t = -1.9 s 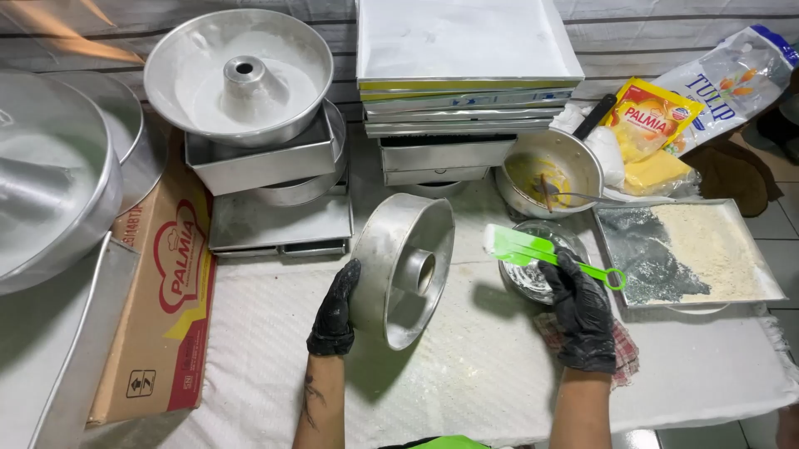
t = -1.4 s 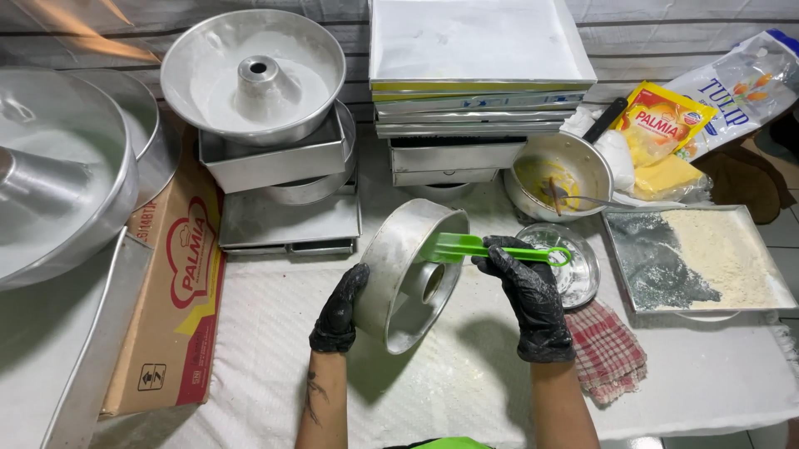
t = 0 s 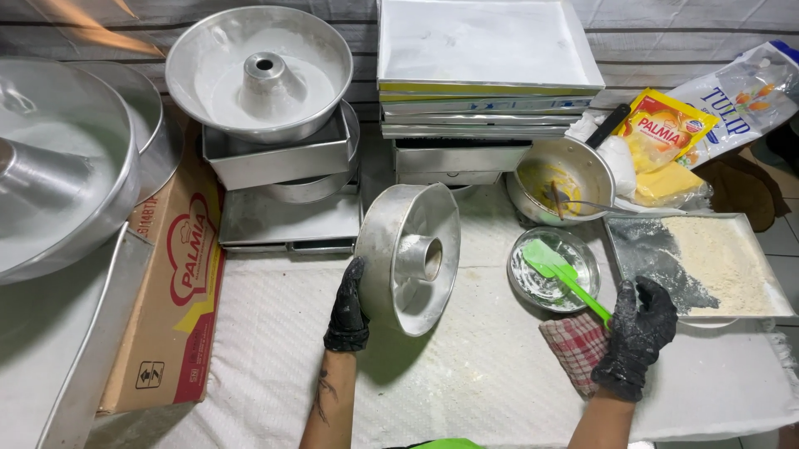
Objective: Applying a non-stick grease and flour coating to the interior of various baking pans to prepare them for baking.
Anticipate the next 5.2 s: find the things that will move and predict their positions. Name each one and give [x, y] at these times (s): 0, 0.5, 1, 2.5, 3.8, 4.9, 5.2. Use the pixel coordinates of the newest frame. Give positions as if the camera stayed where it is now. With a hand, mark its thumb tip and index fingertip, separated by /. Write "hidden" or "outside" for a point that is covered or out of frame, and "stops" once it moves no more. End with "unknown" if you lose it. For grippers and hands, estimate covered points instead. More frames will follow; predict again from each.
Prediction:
left hand: [360, 288]/[357, 264] [362, 282]/[368, 262] [364, 284]/[370, 263] [356, 282]/[360, 263] [369, 262]/[382, 243] [355, 269]/[368, 249] [359, 270]/[371, 251]
right hand: [630, 287]/[638, 280] [485, 265]/[483, 252] [473, 258]/[468, 237] [423, 295]/[423, 258] [413, 291]/[409, 263] [420, 291]/[418, 256] [408, 291]/[410, 256]

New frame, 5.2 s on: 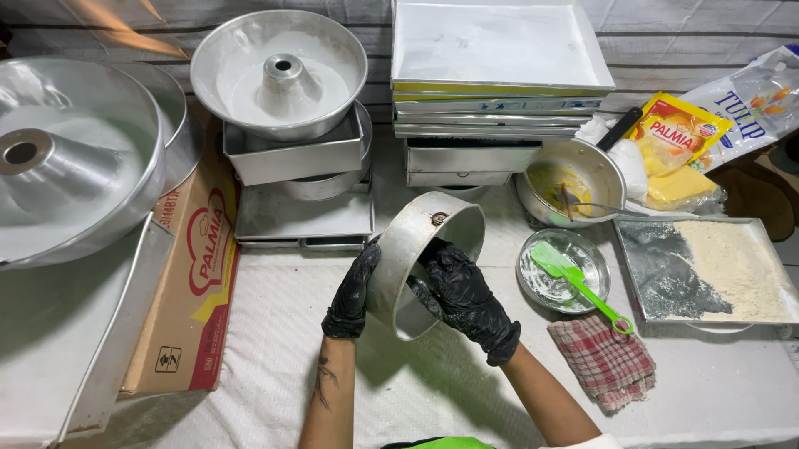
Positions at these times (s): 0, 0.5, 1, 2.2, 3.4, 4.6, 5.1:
small fluted aluminium tube pan: [426, 264] [427, 262] [420, 263] [421, 265] [416, 266] [412, 266] [409, 264]
left hand: [368, 267]/[379, 249] [372, 261]/[384, 244] [380, 244]/[390, 224] [373, 267]/[387, 251] [369, 267]/[380, 248] [371, 261]/[382, 243] [360, 261]/[371, 242]
right hand: [415, 288]/[418, 253] [415, 279]/[418, 256] [410, 290]/[408, 265] [406, 286]/[422, 246] [425, 259]/[427, 252] [403, 287]/[407, 255] [417, 283]/[419, 244]

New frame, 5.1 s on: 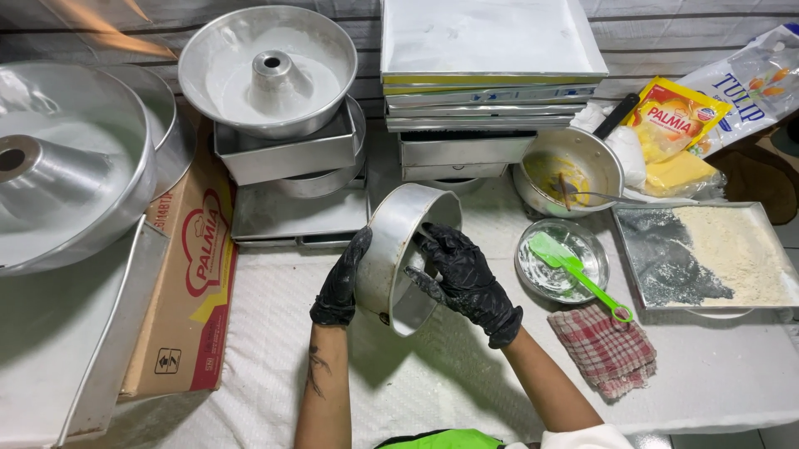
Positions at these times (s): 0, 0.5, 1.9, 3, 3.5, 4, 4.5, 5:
right hand: [416, 275]/[416, 236] [386, 273]/[387, 247] [406, 277]/[421, 238] [524, 260]/[522, 257] [535, 260]/[538, 251] [530, 256]/[524, 255] [542, 278]/[539, 271] [545, 283]/[547, 276]

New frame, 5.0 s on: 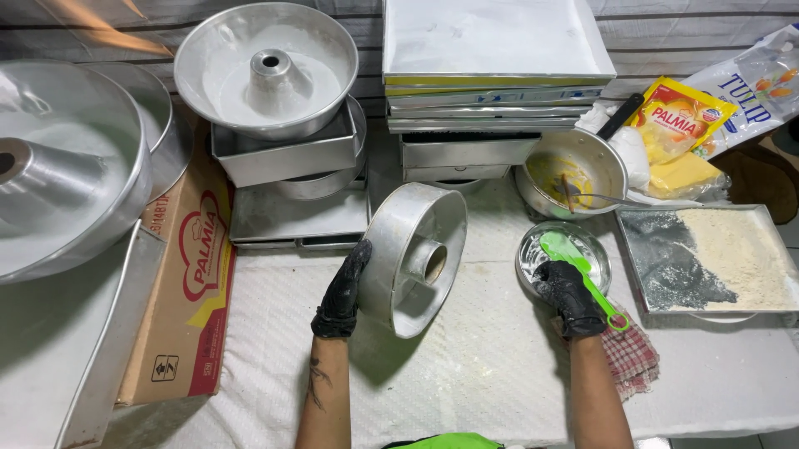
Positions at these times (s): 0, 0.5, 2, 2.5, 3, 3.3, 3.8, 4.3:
small fluted aluminium tube pan: [412, 258] [411, 259] [415, 258] [417, 260] [413, 260] [408, 250] [409, 239] [411, 236]
left hand: [358, 272]/[366, 251] [360, 271]/[369, 251] [364, 269]/[376, 249] [365, 271]/[377, 253] [358, 268]/[369, 250] [342, 260]/[347, 239] [353, 264]/[352, 244] [363, 273]/[363, 257]
right hand: [545, 284]/[548, 277] [526, 256]/[529, 256] [425, 273]/[421, 253] [420, 276]/[414, 253] [420, 260]/[419, 241] [447, 248]/[443, 243] [425, 278]/[427, 258] [428, 273]/[418, 267]

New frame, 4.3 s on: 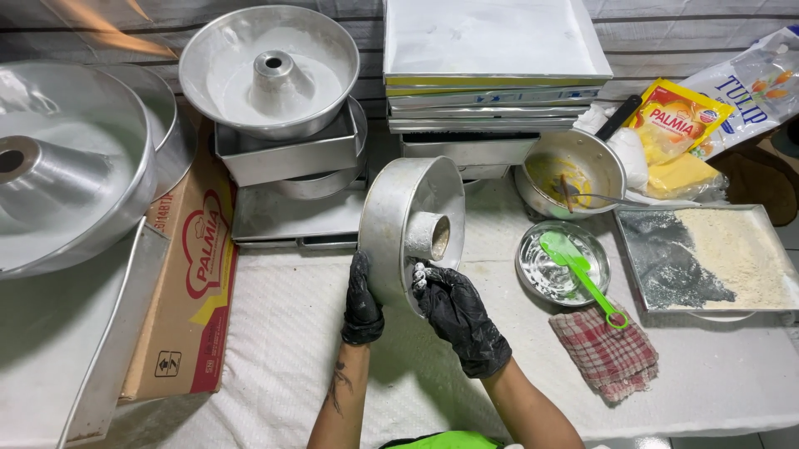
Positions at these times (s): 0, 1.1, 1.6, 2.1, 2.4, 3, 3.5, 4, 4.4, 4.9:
small fluted aluminium tube pan: [411, 236] [428, 259] [430, 261] [428, 260] [423, 268] [426, 264] [418, 264] [424, 255] [455, 227] [454, 237]
left hand: [363, 272]/[363, 257] [367, 275]/[375, 256] [370, 276]/[379, 258] [365, 272]/[373, 252] [370, 276]/[378, 259] [364, 278]/[373, 259] [355, 273]/[364, 251] [353, 256]/[353, 234] [349, 249]/[355, 225] [354, 247]/[364, 228]
right hand: [428, 272]/[418, 266] [441, 263]/[439, 251] [429, 265]/[430, 253] [423, 281]/[428, 239] [446, 259]/[444, 235] [423, 292]/[438, 245] [431, 270]/[430, 246] [498, 234]/[523, 218] [516, 239]/[530, 210] [517, 236]/[530, 226]

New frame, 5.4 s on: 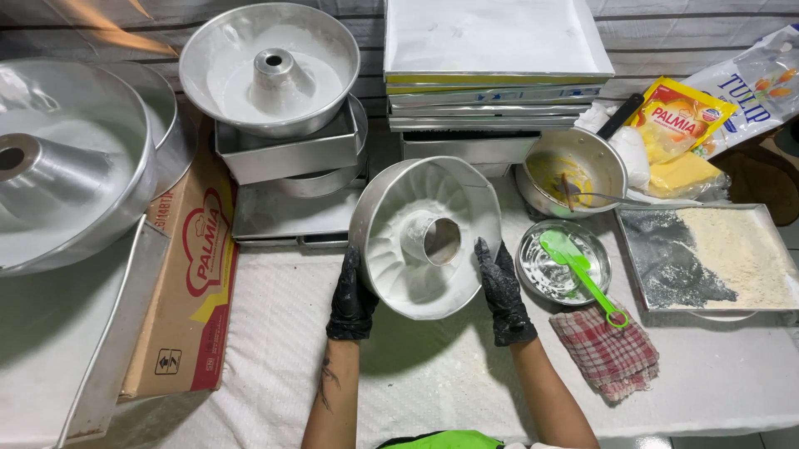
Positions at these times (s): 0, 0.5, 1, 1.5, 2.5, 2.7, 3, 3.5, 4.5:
small fluted aluminium tube pan: [426, 238] [403, 237] [419, 244] [421, 244] [424, 250] [425, 251] [433, 253] [429, 249] [428, 248]
left hand: [376, 283]/[352, 254] [372, 256]/[359, 237] [375, 266]/[365, 250] [385, 257]/[373, 245] [378, 264]/[374, 251] [381, 261]/[377, 249] [391, 261]/[385, 247] [386, 257]/[381, 246] [381, 263]/[384, 248]
right hand: [475, 245]/[487, 233] [480, 239]/[480, 225] [430, 273]/[433, 263] [403, 301]/[409, 290] [407, 293]/[407, 284] [420, 252]/[421, 259] [440, 240]/[441, 238] [428, 266]/[417, 238] [419, 267]/[420, 232]

